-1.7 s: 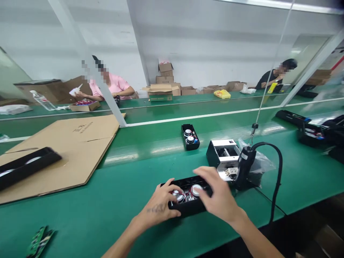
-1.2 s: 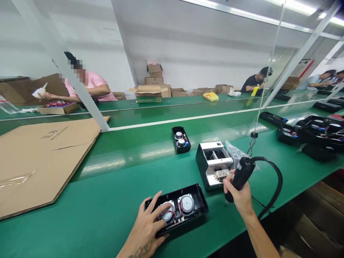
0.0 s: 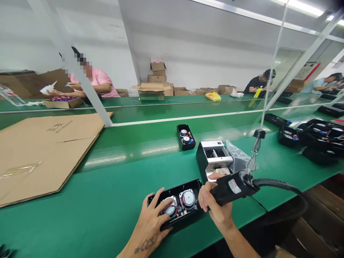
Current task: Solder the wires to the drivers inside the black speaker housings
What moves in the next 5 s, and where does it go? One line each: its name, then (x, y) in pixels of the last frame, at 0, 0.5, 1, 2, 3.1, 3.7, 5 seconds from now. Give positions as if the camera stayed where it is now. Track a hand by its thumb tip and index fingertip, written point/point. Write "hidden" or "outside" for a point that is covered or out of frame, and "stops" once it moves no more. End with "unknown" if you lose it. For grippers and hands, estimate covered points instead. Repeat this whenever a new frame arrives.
black corded electric screwdriver: (230, 189) (220, 193) (218, 195) (243, 161) (190, 194) (190, 193) (188, 188)
left hand: (166, 223)/(170, 219) (168, 222)/(170, 219) (173, 228)/(169, 220) (172, 219)/(170, 218) (174, 220)/(178, 213) stops
right hand: (205, 191)/(211, 180) (197, 195)/(202, 188) (194, 196)/(199, 186) (222, 160)/(229, 158) (166, 202)/(172, 187) (167, 201)/(172, 187) (165, 196)/(172, 183)

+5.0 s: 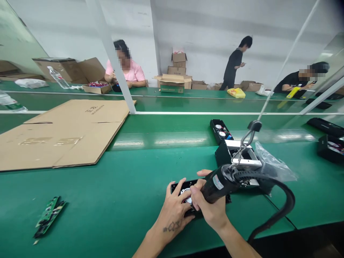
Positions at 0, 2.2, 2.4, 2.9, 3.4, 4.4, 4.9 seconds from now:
black speaker housing with two drivers: (196, 196) (194, 194) (195, 194) (196, 196) (194, 198) (193, 197) (189, 198)
black corded electric screwdriver: (217, 184) (292, 170) (270, 165) (257, 202) (222, 191) (231, 196) (265, 194)
left hand: (193, 211)/(196, 206) (186, 205)/(183, 204) (186, 204)/(185, 205) (192, 213)/(192, 208) (195, 214)/(197, 204) (189, 212)/(191, 206) (197, 222)/(198, 205)
right hand: (193, 187)/(199, 176) (265, 162)/(270, 162) (250, 165)/(253, 164) (224, 200)/(226, 189) (195, 195)/(201, 186) (206, 199)/(210, 190) (244, 187)/(246, 185)

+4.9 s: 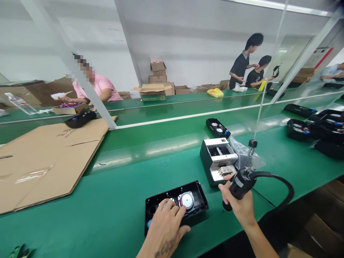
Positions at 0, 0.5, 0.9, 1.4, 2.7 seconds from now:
black corded electric screwdriver: (240, 186) (237, 186) (243, 183) (232, 195) (208, 210)
left hand: (187, 230)/(185, 212) (184, 218)/(186, 219) (186, 217)/(186, 223) (186, 217)/(186, 224) (185, 219)/(187, 225)
right hand: (222, 184)/(225, 180) (220, 185)/(223, 181) (225, 181)/(229, 175) (204, 194)/(208, 187) (180, 210)/(186, 206)

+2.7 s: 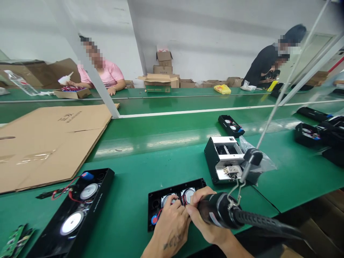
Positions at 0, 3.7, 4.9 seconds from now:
black speaker housing with two drivers: (177, 204) (174, 128) (174, 128)
black corded electric screwdriver: (218, 210) hidden (244, 168)

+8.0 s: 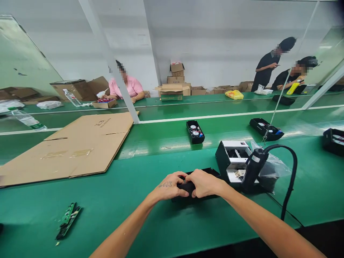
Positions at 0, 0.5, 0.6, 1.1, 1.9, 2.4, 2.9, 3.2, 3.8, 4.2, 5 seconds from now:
black speaker housing with two drivers: (196, 186) (195, 185) (195, 185) (194, 185) (194, 185) (193, 185) (194, 184) (194, 184) (195, 184) (195, 185) (196, 195)
left hand: (186, 196)/(180, 195) (189, 197)/(179, 191) (189, 196)/(179, 191) (188, 195)/(180, 191) (189, 195)/(181, 190) (189, 194)/(181, 190) (190, 194)/(182, 190) (189, 193)/(181, 190) (189, 194)/(182, 191) (189, 197)/(184, 192) (192, 212)/(187, 207)
right hand: (193, 197)/(189, 189) (192, 198)/(190, 187) (191, 197)/(190, 187) (190, 195)/(191, 188) (190, 196)/(191, 187) (190, 193)/(190, 186) (189, 194)/(190, 185) (189, 192)/(191, 187) (189, 194)/(190, 187) (190, 195)/(190, 188) (241, 172)/(245, 168)

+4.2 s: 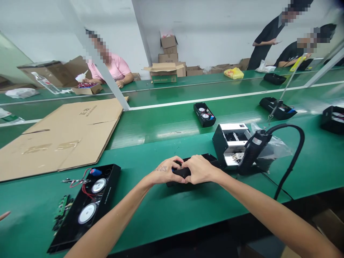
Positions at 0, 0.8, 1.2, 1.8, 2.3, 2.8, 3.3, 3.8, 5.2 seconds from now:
black corded electric screwdriver: (254, 150) (254, 157) (285, 145) (282, 174) (247, 171) (233, 171) (231, 177) (281, 144) (200, 164)
black speaker housing with two drivers: (191, 171) (192, 180) (193, 179) (193, 180) (193, 179) (192, 179) (193, 179) (198, 178) (198, 179)
left hand: (185, 183)/(179, 179) (188, 196)/(183, 192) (190, 195)/(185, 193) (190, 196)/(186, 192) (190, 197)/(187, 192) (191, 197)/(187, 192) (189, 194)/(187, 192) (191, 189)/(191, 192) (197, 194)/(197, 189)
right hand: (186, 181)/(186, 174) (239, 156)/(243, 152) (259, 140)/(266, 138) (243, 170)/(248, 163) (219, 172)/(223, 165) (207, 172)/(211, 169) (207, 177)/(211, 175) (256, 138)/(263, 138) (180, 174)/(184, 170)

